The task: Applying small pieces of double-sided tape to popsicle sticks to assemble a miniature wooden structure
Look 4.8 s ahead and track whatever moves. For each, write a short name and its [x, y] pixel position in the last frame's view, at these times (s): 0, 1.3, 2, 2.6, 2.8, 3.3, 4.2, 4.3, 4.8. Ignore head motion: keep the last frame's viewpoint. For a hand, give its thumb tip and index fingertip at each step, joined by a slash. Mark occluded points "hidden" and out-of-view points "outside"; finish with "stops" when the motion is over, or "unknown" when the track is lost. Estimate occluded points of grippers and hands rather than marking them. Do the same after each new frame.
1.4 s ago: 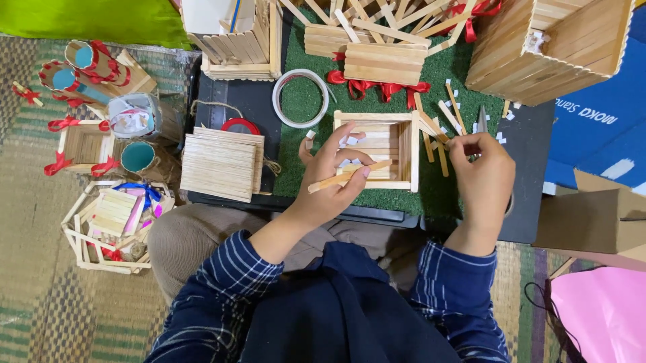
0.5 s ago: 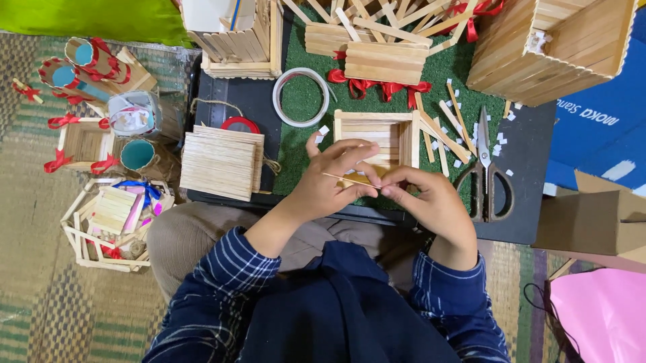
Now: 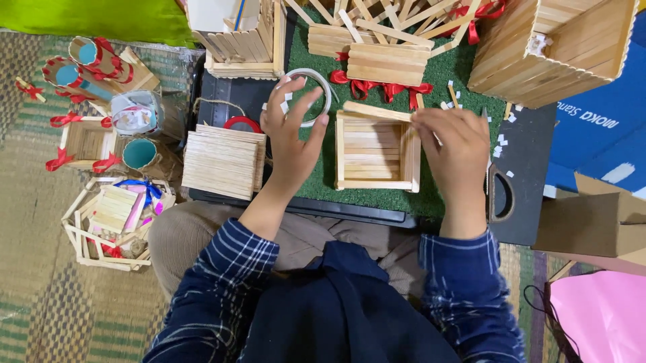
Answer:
wooden popsicle stick: [380, 112] [330, 146] [330, 146] [332, 145] [332, 146] [329, 144] [336, 168] stops
wooden popsicle stick: [450, 123] [450, 123] [450, 123] [450, 123] [450, 123] [450, 123] [447, 118] [457, 111] [362, 156]
left hand: [326, 111]/[322, 88] [337, 138]/[330, 143] [337, 139]/[330, 141] [336, 137]/[332, 140] [336, 137]/[332, 139] [332, 131]/[324, 120] [324, 126]/[340, 82] [328, 127]/[342, 82] [347, 135]/[334, 75]
right hand: [419, 119]/[415, 118] [342, 157]/[341, 149] [343, 158]/[342, 149] [343, 159]/[342, 150] [343, 162]/[342, 151] [336, 186]/[336, 163] [455, 131]/[453, 128] [463, 123]/[460, 117] [381, 143]/[376, 140]

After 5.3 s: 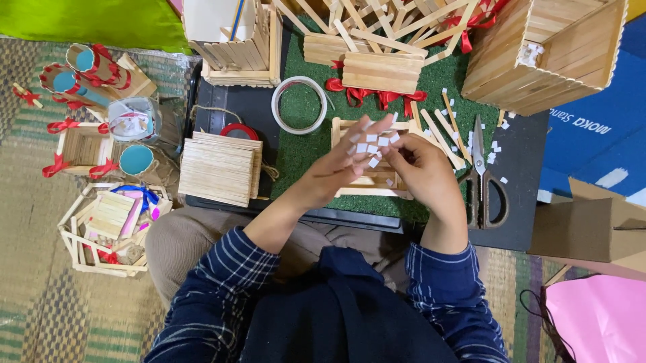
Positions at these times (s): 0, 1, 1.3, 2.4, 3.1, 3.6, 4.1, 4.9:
wooden popsicle stick: [363, 169] [334, 152] [339, 152] [336, 176] [333, 178] [362, 188] [348, 171] [385, 124]
left hand: [361, 169]/[369, 110] [320, 132]/[275, 76] [338, 142]/[292, 81] [355, 168]/[309, 118] [355, 166]/[364, 131] [363, 182]/[378, 206] [363, 170]/[352, 139] [352, 139]/[286, 82]
right hand: [387, 155]/[387, 155] [399, 149]/[395, 129] [372, 159]/[390, 129] [374, 161]/[376, 162] [377, 156]/[371, 146] [375, 166]/[374, 162] [378, 175]/[380, 180] [431, 130]/[462, 114]

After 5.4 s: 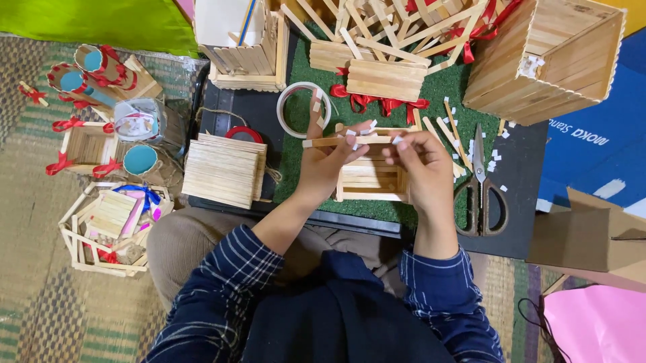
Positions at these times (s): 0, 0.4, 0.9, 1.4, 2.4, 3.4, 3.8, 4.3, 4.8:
wooden popsicle stick: [349, 141] [353, 150] [354, 154] [354, 155] [344, 145] [343, 151] [341, 147] [344, 151] [349, 156]
left hand: [352, 135]/[312, 94] [363, 149]/[314, 99] [363, 154]/[320, 103] [358, 153]/[318, 105] [346, 136]/[316, 94] [349, 141]/[318, 96] [350, 140]/[316, 95] [356, 147]/[326, 96] [363, 153]/[335, 101]
right hand: [403, 141]/[403, 142] [396, 149]/[397, 149] [392, 142]/[394, 146] [392, 142]/[407, 138] [383, 149]/[383, 141] [390, 154]/[385, 146] [388, 155]/[377, 146] [388, 158]/[376, 151] [386, 160]/[377, 155]

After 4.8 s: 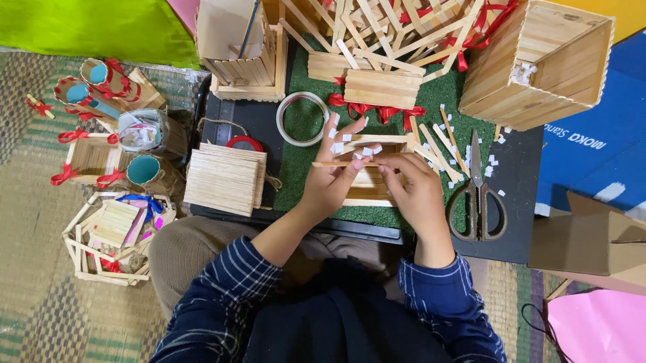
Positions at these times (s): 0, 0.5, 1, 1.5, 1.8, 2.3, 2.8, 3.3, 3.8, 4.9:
wooden popsicle stick: [347, 163] [347, 160] [353, 166] [351, 164] [352, 163] [353, 165] [351, 165] [353, 165] [337, 159] [369, 179]
left hand: [361, 160]/[333, 110] [358, 157]/[328, 107] [366, 164]/[342, 113] [362, 162]/[339, 111] [364, 160]/[339, 111] [364, 162]/[341, 112] [363, 163]/[340, 112] [364, 165]/[341, 114] [351, 154]/[323, 104] [372, 181]/[373, 123]
right hand: [384, 167]/[374, 162] [384, 165]/[379, 157] [385, 165]/[378, 163] [382, 167]/[378, 163] [384, 165]/[377, 161] [385, 165]/[381, 164] [386, 163]/[379, 163] [384, 163]/[379, 162] [434, 156]/[428, 154] [385, 177]/[380, 172]

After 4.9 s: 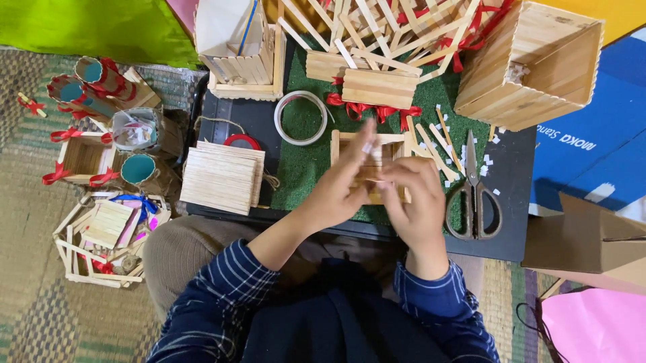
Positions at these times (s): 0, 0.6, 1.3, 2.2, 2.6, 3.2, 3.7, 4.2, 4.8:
wooden popsicle stick: [367, 179] [337, 163] [345, 181] [349, 190] [347, 184] [344, 180] [350, 190] stops
left hand: [370, 181]/[372, 123] [351, 160]/[312, 110] [357, 169]/[335, 133] [364, 175]/[352, 148] [359, 171]/[341, 137] [355, 168]/[326, 129] [364, 175]/[352, 150] [360, 173]/[343, 144] [366, 177]/[350, 146]
right hand: [383, 177]/[379, 172] [372, 166]/[374, 160] [374, 163]/[372, 159] [378, 163]/[377, 161] [382, 163]/[379, 159] [376, 163]/[378, 159] [375, 164]/[377, 161] stops

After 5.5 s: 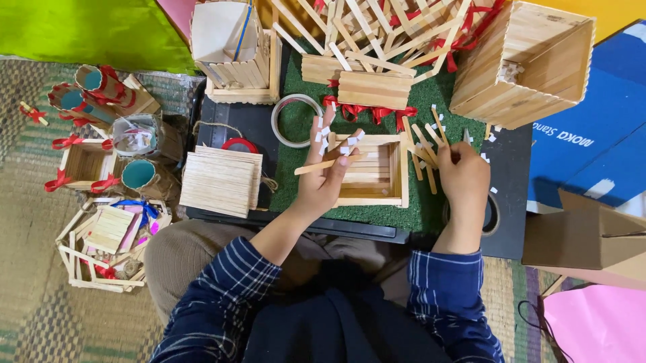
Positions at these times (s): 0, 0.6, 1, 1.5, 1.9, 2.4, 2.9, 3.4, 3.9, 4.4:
wooden popsicle stick: [327, 164] [346, 176] [379, 149] [361, 135] [362, 136] [362, 137] [366, 137] stops
wooden popsicle stick: [435, 137] [435, 137] [435, 137] [435, 137] [435, 137] [435, 137] [435, 137] [435, 137] [432, 146] [448, 158]
left hand: [345, 156]/[313, 112] [370, 181]/[353, 134] [341, 149]/[305, 91] [322, 129]/[335, 117] [337, 140]/[343, 127] [337, 137]/[342, 131] [338, 137]/[342, 131] [313, 123]/[303, 99] [323, 140]/[309, 108] [335, 150]/[320, 97]
right hand: [449, 148]/[446, 157] [387, 186]/[378, 189] [399, 169]/[404, 165] [390, 139]/[392, 140] [388, 140]/[390, 140] [388, 141]/[389, 140] [418, 142]/[401, 140] [435, 148]/[431, 137] [434, 145]/[436, 140] [461, 140]/[454, 136]

